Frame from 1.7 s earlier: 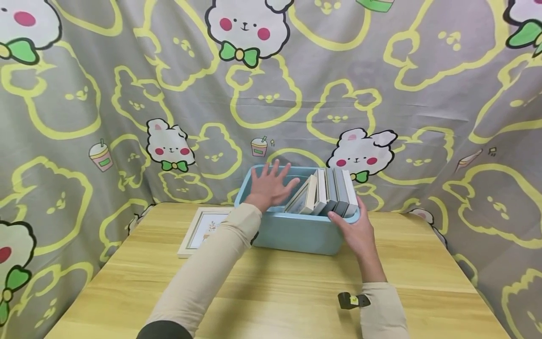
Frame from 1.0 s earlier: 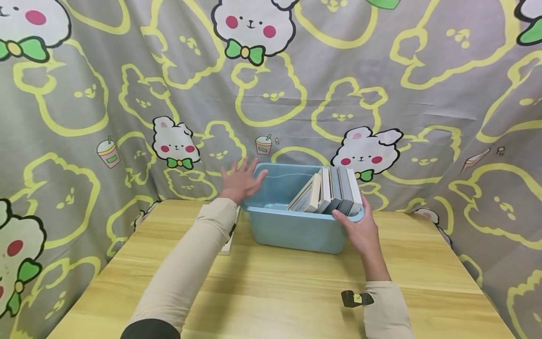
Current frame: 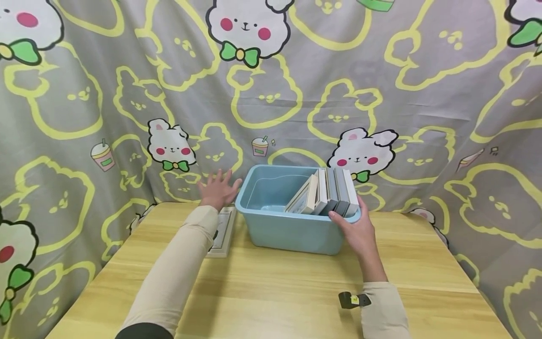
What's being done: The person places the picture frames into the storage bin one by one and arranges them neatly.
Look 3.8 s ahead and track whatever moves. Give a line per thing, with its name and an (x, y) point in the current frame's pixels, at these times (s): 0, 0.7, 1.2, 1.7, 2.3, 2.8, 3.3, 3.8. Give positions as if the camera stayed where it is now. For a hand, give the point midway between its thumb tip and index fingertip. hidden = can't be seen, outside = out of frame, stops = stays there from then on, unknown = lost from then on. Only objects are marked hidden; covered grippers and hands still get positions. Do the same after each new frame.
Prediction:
left hand: (234, 174) (231, 193) (232, 206) (234, 218) (234, 221) (233, 221) (233, 222) (228, 217)

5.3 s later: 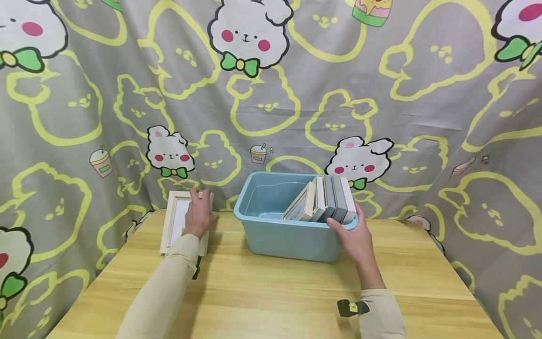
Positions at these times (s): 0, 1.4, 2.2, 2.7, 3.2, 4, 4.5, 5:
left hand: (209, 205) (197, 208) (180, 199) (177, 192) (177, 188) (172, 192) (172, 192) (176, 191)

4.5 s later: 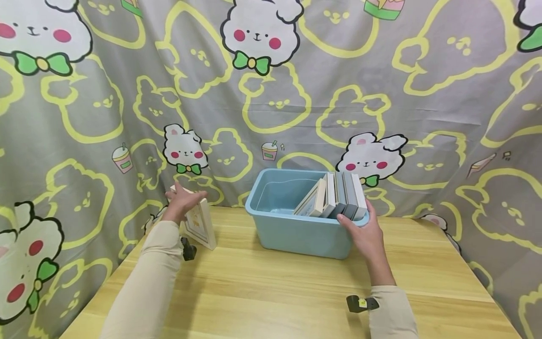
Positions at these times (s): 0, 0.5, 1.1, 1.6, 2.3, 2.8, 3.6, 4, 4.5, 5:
cream-white picture frame with a deer print: (195, 219) (197, 218) (199, 216) (203, 214) (202, 214) (202, 215) (200, 208) (208, 198) (209, 191) (218, 183)
left hand: (187, 187) (191, 187) (193, 189) (198, 188) (199, 187) (201, 188) (198, 177) (204, 168) (207, 159) (212, 147)

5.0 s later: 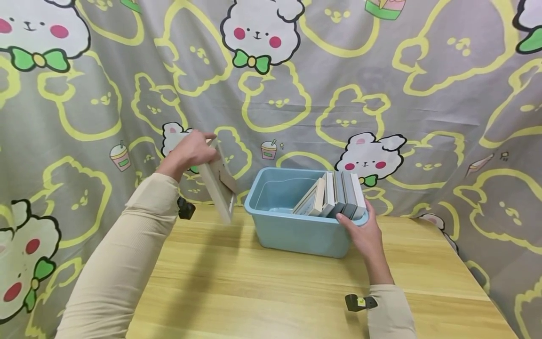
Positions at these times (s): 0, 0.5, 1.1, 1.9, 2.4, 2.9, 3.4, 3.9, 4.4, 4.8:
cream-white picture frame with a deer print: (218, 182) (225, 174) (236, 167) (259, 166) (269, 174) (274, 180) (280, 188) (284, 194) (285, 198) (287, 200)
left hand: (212, 145) (221, 137) (230, 130) (253, 130) (270, 139) (275, 146) (283, 157) (289, 168) (289, 175) (293, 176)

